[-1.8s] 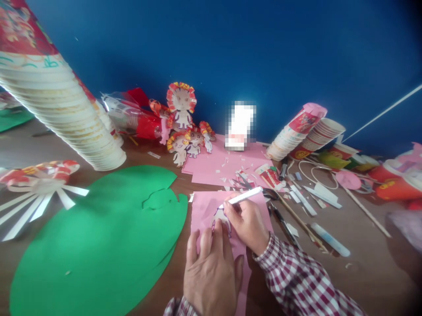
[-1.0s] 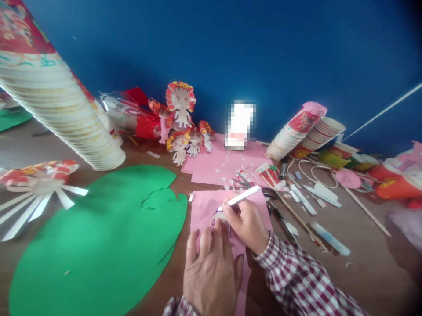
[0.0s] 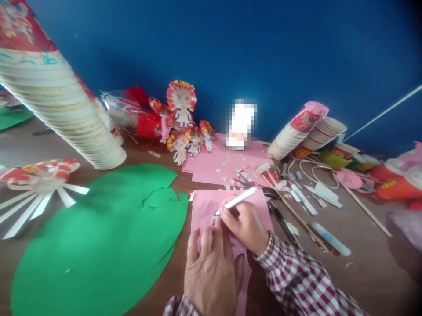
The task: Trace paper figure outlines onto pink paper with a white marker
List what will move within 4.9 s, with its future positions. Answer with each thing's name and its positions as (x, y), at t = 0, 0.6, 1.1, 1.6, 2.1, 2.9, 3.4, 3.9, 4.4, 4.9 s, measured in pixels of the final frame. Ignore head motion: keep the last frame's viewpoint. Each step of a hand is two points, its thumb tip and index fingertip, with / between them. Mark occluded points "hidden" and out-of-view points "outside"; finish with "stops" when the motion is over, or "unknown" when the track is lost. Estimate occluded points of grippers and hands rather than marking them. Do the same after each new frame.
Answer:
white marker: (237, 200) (239, 200) (236, 202) (236, 203) (247, 196) (263, 192) (272, 192) (275, 192) (273, 192) (260, 235)
left hand: (237, 249)/(228, 228) (240, 249)/(229, 227) (237, 249)/(228, 228) (240, 250)/(228, 229) (236, 249)/(229, 226) (220, 215)/(219, 216) (222, 219)/(223, 214) (221, 219)/(223, 214) (220, 218)/(222, 216) (218, 216)/(223, 217)
right hand: (223, 208)/(222, 213) (223, 207)/(222, 211) (221, 208)/(220, 213) (220, 210)/(219, 215) (228, 202)/(228, 208) (247, 193)/(240, 202) (256, 188)/(249, 193) (256, 187)/(251, 194) (255, 187)/(253, 191) (229, 230)/(233, 231)

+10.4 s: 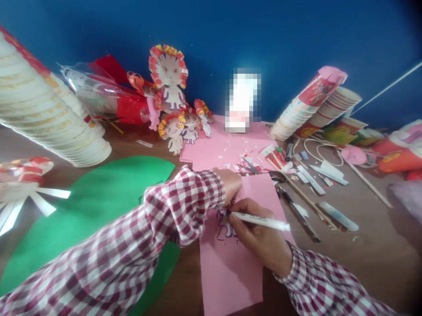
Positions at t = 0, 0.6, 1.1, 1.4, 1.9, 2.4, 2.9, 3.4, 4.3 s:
white marker: (258, 220) (258, 222) (258, 224) (260, 223) (261, 221) (259, 222) (259, 223) (259, 221) (279, 209)
right hand: (231, 216)/(232, 218) (230, 221)/(230, 222) (229, 222)/(229, 224) (230, 221)/(231, 222) (230, 221)/(231, 222) (230, 221)/(230, 222) (229, 220)/(230, 221) (229, 221)/(229, 221) (252, 206)/(253, 213)

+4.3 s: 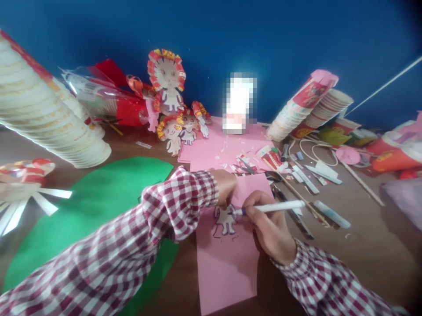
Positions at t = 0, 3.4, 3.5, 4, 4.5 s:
white marker: (272, 207) (254, 201) (257, 198) (250, 218) (249, 217)
small white paper figure template: (226, 219) (226, 219) (226, 219) (225, 208) (223, 207)
right hand: (247, 205)/(248, 212) (263, 197)/(255, 182) (260, 197)/(252, 184) (251, 210)/(241, 196) (246, 211)/(238, 197)

